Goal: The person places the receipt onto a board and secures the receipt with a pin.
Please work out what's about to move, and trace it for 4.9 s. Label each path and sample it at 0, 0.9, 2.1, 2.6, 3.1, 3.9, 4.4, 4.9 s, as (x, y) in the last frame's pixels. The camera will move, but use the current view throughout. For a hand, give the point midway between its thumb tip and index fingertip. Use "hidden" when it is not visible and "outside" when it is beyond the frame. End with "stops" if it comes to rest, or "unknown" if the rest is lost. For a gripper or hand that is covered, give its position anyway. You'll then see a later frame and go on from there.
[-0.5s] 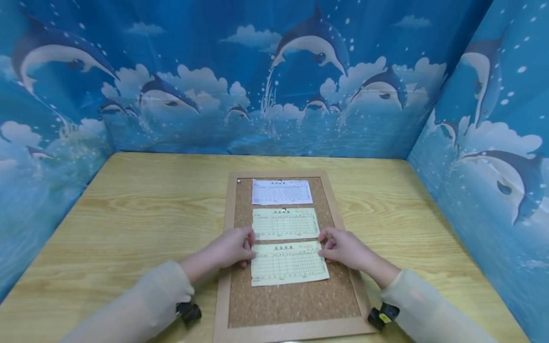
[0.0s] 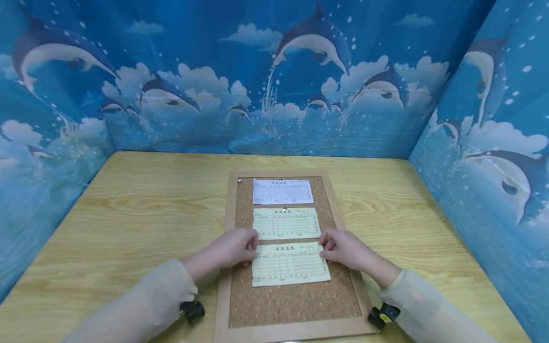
left hand: (254, 255) (259, 264) stops
right hand: (320, 251) (318, 254) (317, 259) (319, 253) (309, 223) (276, 176) (251, 169) (240, 173)

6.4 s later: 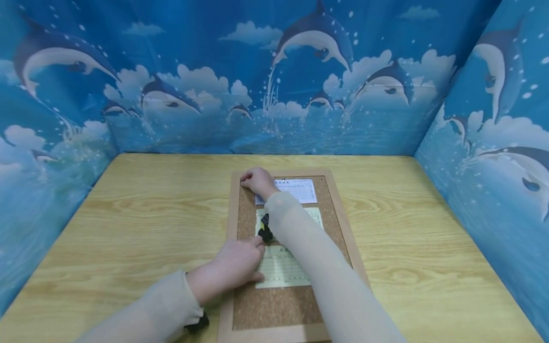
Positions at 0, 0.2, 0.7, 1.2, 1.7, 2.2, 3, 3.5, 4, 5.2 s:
silver thumbtack: (242, 181) (242, 181) (242, 181) (242, 182) (241, 180) (243, 178) (253, 191) (267, 198) (278, 201) (289, 206)
right hand: (239, 182) (239, 182) (239, 184) (239, 186) (238, 181) (241, 178) (251, 189) (266, 197) (279, 200) (288, 202)

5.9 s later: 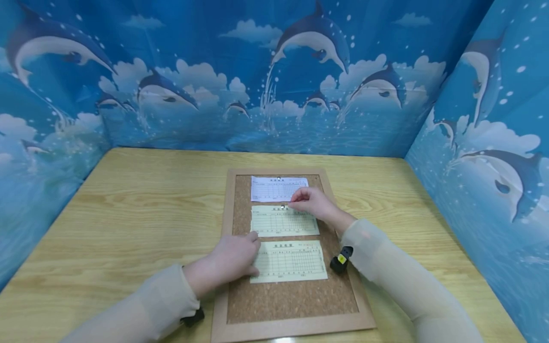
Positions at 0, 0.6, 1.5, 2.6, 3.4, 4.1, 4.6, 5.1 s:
silver thumbtack: (289, 204) (291, 207) (292, 214) (289, 224) (285, 233) (285, 237) stops
right hand: (289, 204) (290, 206) (292, 213) (288, 223) (285, 231) (284, 235) stops

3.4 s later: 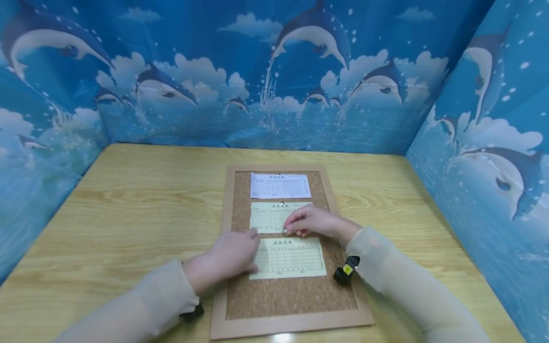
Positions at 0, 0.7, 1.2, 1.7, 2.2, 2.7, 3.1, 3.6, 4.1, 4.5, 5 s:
right hand: (285, 228) (283, 233) (283, 234) (282, 235) (282, 236) (282, 236) (282, 236) (282, 235) (277, 238) (280, 234) (283, 234)

